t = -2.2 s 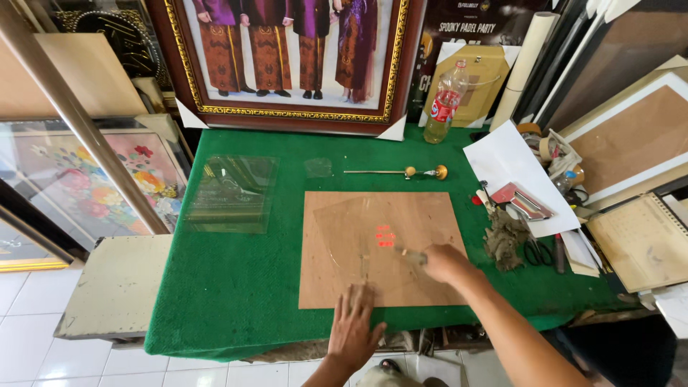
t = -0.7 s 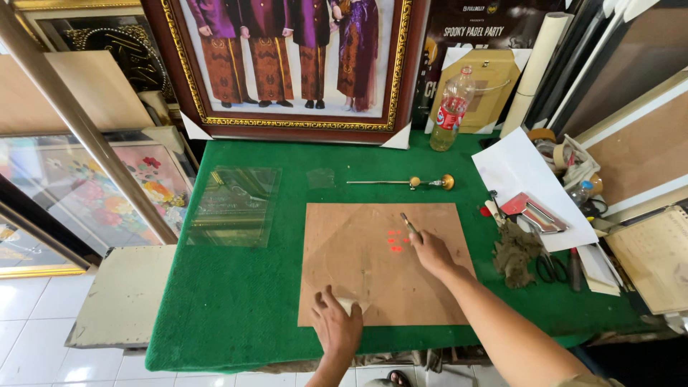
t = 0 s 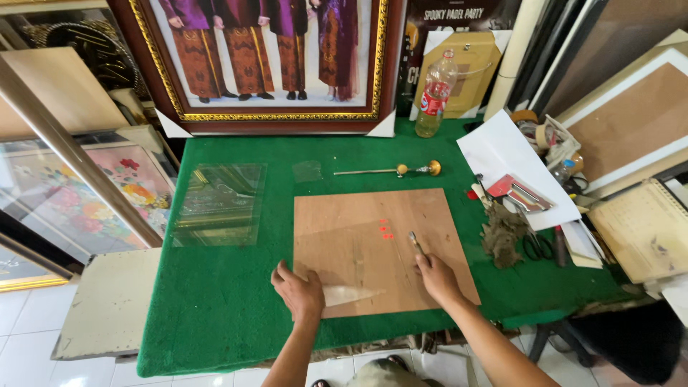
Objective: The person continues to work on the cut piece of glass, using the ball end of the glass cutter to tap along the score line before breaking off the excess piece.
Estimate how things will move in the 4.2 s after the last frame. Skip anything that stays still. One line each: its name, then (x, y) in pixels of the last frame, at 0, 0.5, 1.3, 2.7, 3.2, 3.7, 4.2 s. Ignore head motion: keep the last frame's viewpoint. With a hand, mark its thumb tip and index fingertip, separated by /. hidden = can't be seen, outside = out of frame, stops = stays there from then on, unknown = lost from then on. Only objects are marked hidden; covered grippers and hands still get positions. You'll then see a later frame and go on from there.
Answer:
pen-shaped glass cutter: (419, 250) (422, 257) (457, 271) (437, 298) (429, 288) (447, 309) (440, 262)
clear glass piece with scored circle: (346, 261) (350, 264) (382, 269) stops
left hand: (308, 272)/(281, 263) (318, 276)/(295, 263) (343, 290)/(327, 258) (422, 354)/(410, 307) (425, 340)/(412, 300) (423, 341)/(413, 301) (357, 303)/(334, 279)
right hand: (417, 255)/(414, 266) (421, 260)/(415, 273) (455, 275)/(452, 285) (444, 301)/(437, 302) (438, 291)/(436, 292) (457, 311)/(443, 313) (436, 268)/(437, 276)

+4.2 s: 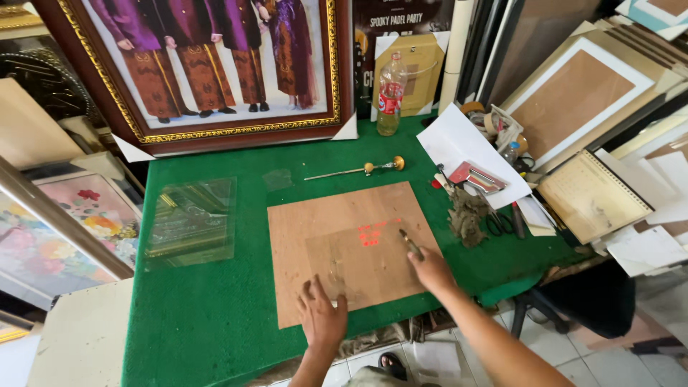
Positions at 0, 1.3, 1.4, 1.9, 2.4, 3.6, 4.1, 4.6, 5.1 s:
pen-shaped glass cutter: (413, 246) (340, 272) (325, 287) (310, 288) (324, 297) (369, 250) stops
clear glass piece with scored circle: (357, 264) (308, 260) (307, 262) (307, 262) (307, 262) (311, 260) (312, 261) (313, 262) (324, 272)
left hand: (340, 295)/(315, 276) (275, 288)/(254, 271) (289, 301)/(254, 285) (300, 309)/(256, 291) (299, 307)/(255, 291) (303, 292)/(296, 284) (305, 300)/(304, 290) (299, 297)/(299, 287) (284, 299)/(290, 288)
right hand: (410, 252)/(412, 261) (346, 282)/(350, 277) (339, 291)/(332, 283) (335, 303)/(331, 308) (341, 286)/(348, 294) (347, 278)/(344, 269) (348, 284)/(346, 277) (355, 278)/(351, 276) (367, 243)/(359, 252)

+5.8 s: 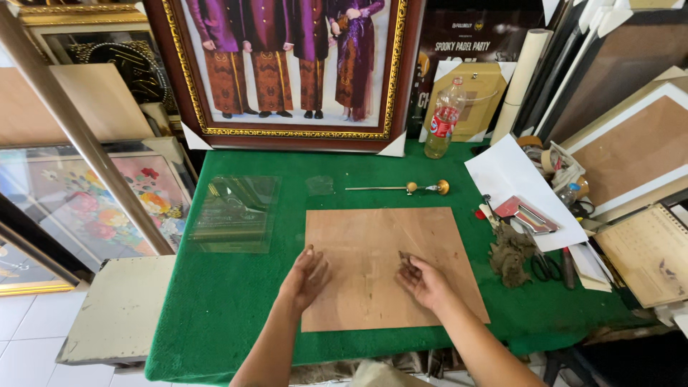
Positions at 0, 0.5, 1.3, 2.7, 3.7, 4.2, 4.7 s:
clear glass piece with scored circle: (358, 261) (359, 263) (358, 255) (360, 253) (336, 262) (342, 258) (342, 258)
curved clear glass offcut: hidden hidden hidden hidden hidden (358, 292) (445, 250)
left hand: (314, 250)/(314, 246) (319, 271)/(320, 263) (289, 267)/(316, 263) (328, 257)/(331, 254) (332, 298)/(343, 295) (351, 289)/(354, 290) (441, 247)/(440, 251)
right hand: (409, 256)/(408, 257) (410, 260)/(408, 259) (410, 256)/(403, 258) (397, 266)/(393, 273) (380, 281)/(377, 282) (407, 258)/(404, 265) (463, 247)/(457, 247)

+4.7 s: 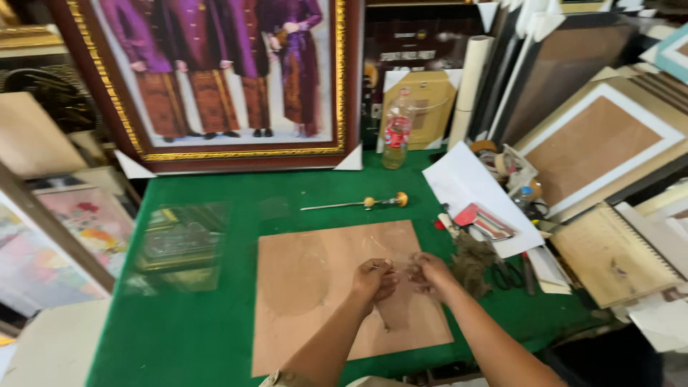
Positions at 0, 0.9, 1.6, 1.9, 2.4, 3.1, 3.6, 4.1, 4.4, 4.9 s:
clear glass piece with scored circle: (294, 284) (288, 284) (284, 276) (287, 268) (288, 256) (294, 253) (294, 265) (303, 267) (294, 267) (306, 269)
curved clear glass offcut: (393, 263) (393, 247) stops
left hand: (390, 261)/(390, 265) (258, 291)/(249, 293) (258, 289)/(255, 286) (247, 283)/(244, 280) (244, 263)/(247, 254) (257, 265)/(262, 256) (259, 236)/(262, 240) (271, 243)/(273, 242) (273, 238)/(276, 237) (326, 229)/(314, 215)
right hand: (414, 258)/(410, 257) (319, 264)/(319, 256) (320, 256)/(317, 265) (319, 251)/(322, 258) (318, 227)/(321, 224) (333, 232)/(334, 229) (320, 234)/(322, 235) (320, 235)/(321, 239) (315, 239)/(317, 234) (320, 236)/(323, 233)

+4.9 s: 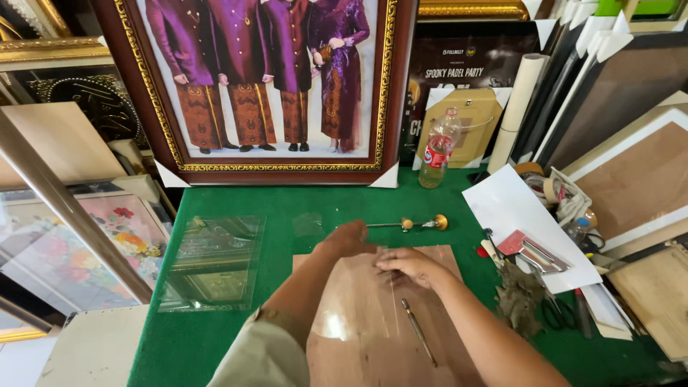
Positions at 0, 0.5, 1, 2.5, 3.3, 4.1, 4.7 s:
clear glass piece with scored circle: (355, 296) (338, 295) stops
curved clear glass offcut: hidden hidden hidden (358, 350) (447, 297) (446, 292) (432, 294)
left hand: (379, 256)/(364, 240) (366, 330)/(364, 369) (327, 337)/(340, 355) (325, 345)/(342, 370) (430, 292)/(422, 283) (438, 294)/(426, 297) (421, 284)/(420, 284)
right hand: (374, 264)/(374, 260) (374, 311)/(371, 306) (363, 329)/(363, 330) (374, 331)/(369, 334) (458, 300)/(457, 297) (484, 295)/(489, 288) (483, 283)/(484, 276)

